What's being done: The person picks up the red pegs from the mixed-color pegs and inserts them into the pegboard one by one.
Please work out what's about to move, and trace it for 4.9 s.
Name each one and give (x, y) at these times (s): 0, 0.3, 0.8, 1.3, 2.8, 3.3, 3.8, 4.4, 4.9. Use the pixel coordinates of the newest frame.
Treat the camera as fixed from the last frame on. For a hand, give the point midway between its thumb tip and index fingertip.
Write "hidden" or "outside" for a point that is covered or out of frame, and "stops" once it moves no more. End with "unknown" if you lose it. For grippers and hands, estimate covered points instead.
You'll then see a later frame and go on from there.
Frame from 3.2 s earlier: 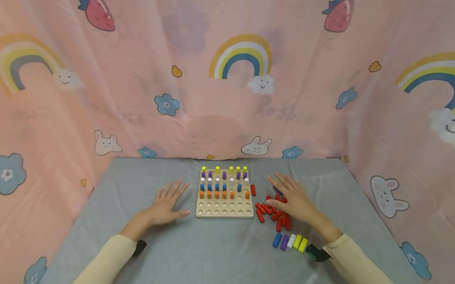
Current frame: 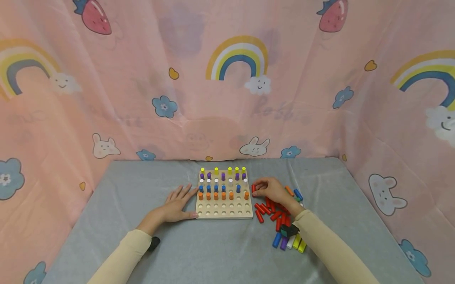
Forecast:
red peg: (254, 189) (253, 189) (254, 187) (254, 184) (232, 186) (221, 189) (212, 191) (203, 197) (200, 199)
right hand: (259, 188) (258, 188) (259, 185) (259, 182) (237, 184) (227, 187) (218, 190) (209, 195) (206, 199)

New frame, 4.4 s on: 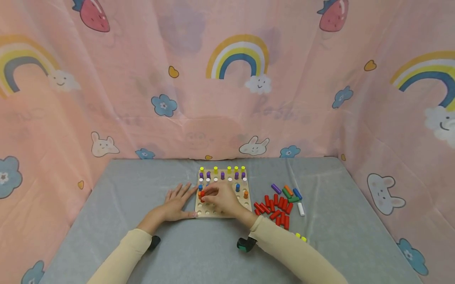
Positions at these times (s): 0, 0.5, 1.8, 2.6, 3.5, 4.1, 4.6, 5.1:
right hand: (208, 195) (205, 198) (205, 199) (205, 198) (206, 198) (216, 196) (233, 192) (258, 184)

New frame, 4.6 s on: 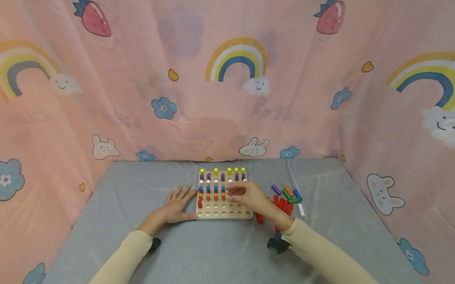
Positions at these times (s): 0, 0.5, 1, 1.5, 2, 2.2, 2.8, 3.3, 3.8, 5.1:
red peg: (267, 202) (267, 202) (267, 202) (267, 202) (268, 201) (267, 201) (265, 201) (264, 201) (263, 200) (255, 189)
right hand: (233, 193) (258, 185) (274, 186) (273, 193) (272, 198) (272, 199) (269, 200) (269, 200) (268, 199) (259, 189)

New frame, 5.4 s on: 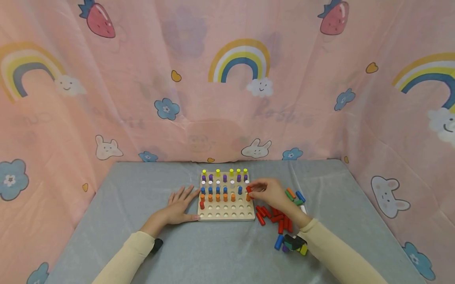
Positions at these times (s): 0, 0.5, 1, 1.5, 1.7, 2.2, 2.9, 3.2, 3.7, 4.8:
red peg: (249, 191) (236, 193) (224, 195) (215, 198) (212, 199) (211, 202) (210, 204) stops
right hand: (254, 190) (241, 191) (229, 194) (221, 197) (218, 198) (216, 201) (215, 202) (215, 202) (215, 203) (236, 196)

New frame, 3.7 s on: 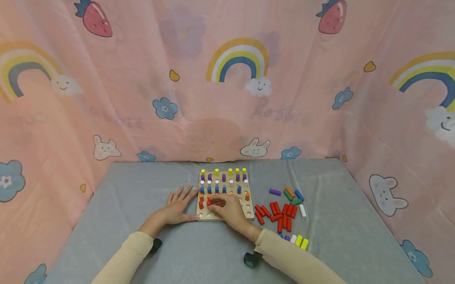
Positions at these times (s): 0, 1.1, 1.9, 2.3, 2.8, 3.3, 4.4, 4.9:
red peg: (265, 211) (265, 211) (265, 211) (265, 211) (265, 211) (264, 211) (263, 209) (258, 201)
right hand: (214, 202) (235, 196) (266, 198) (269, 203) (267, 208) (268, 210) (268, 207) (263, 200)

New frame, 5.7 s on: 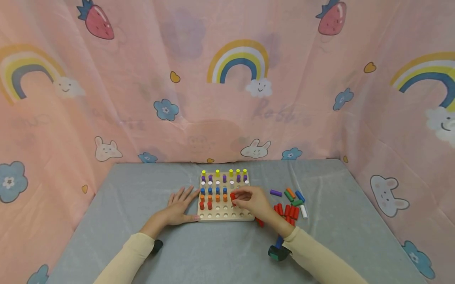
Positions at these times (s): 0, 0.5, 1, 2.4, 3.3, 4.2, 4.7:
red peg: (233, 198) (220, 200) (217, 203) stops
right hand: (238, 197) (226, 199) (222, 201) (224, 203) (249, 197) (263, 207) (263, 208)

